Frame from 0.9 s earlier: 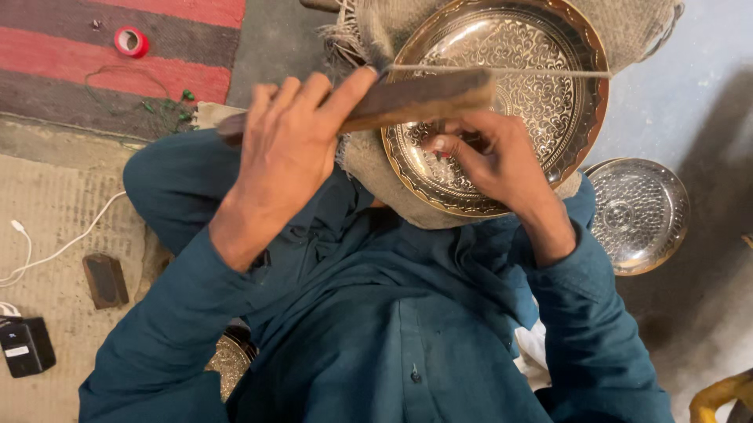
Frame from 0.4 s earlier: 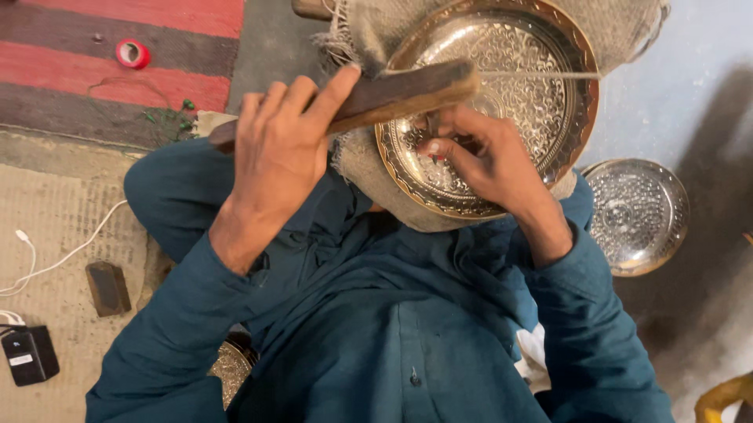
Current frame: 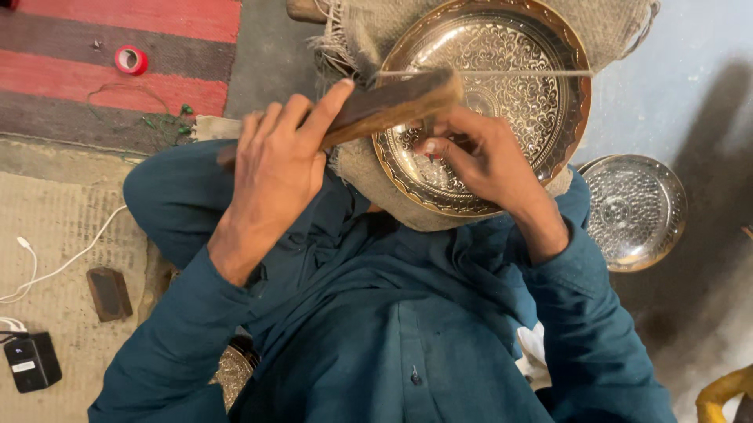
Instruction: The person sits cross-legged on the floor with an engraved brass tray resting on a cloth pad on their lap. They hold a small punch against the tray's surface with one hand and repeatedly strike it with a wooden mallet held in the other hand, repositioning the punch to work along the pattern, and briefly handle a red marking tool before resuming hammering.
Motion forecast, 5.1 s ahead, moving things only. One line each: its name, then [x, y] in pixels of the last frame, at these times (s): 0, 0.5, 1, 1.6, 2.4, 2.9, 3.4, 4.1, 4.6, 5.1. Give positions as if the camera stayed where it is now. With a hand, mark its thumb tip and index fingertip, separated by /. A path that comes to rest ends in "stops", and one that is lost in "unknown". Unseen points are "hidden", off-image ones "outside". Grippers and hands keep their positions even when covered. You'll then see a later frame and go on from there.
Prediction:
wooden mallet stick: [347, 119] [354, 107] [364, 101] [356, 104] [361, 109] [363, 106] [361, 101] [364, 111] [366, 112] [287, 148]
small metal punch: [428, 130] [435, 125] [435, 126] [436, 128] [435, 131] [435, 130] [435, 128] [435, 130] [434, 130] [444, 122]
left hand: [320, 146]/[339, 78] [330, 165]/[330, 87] [325, 133]/[357, 64] [328, 119]/[360, 55] [326, 119]/[362, 59] [332, 126]/[364, 60] [333, 121]/[361, 63] [330, 135]/[357, 73] [332, 151]/[352, 77] [327, 199]/[306, 166]
right hand: [428, 143]/[433, 137] [425, 139]/[438, 127] [428, 142]/[436, 126] [433, 140]/[436, 130] [432, 140]/[435, 131] [432, 145]/[440, 132] [433, 144]/[435, 129] [434, 147]/[435, 138] [440, 149]/[433, 121] [449, 141]/[441, 111]

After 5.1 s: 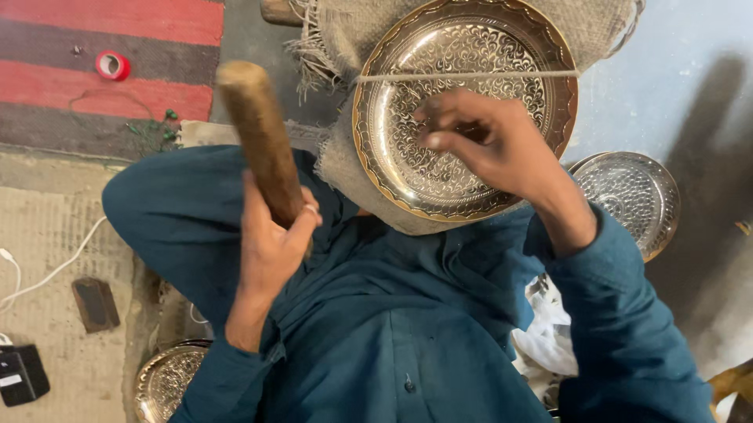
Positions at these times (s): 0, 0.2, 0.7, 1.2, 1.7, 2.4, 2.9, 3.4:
wooden mallet stick: [266, 155] [295, 170] [324, 139] [348, 128] [319, 102] [308, 103] [334, 127] [311, 136]
left hand: [310, 206]/[287, 172] [325, 218]/[303, 185] [317, 193]/[298, 131] [317, 165]/[329, 95] [315, 159]/[312, 87] [308, 162]/[288, 91] [306, 162]/[313, 99] [317, 190]/[296, 130]
right hand: [431, 144]/[422, 114] [420, 150]/[404, 125] [420, 149]/[417, 132] [424, 147]/[417, 135] [421, 145]/[412, 129] [426, 141]/[410, 117] [424, 144]/[413, 126] [431, 131]/[423, 110]

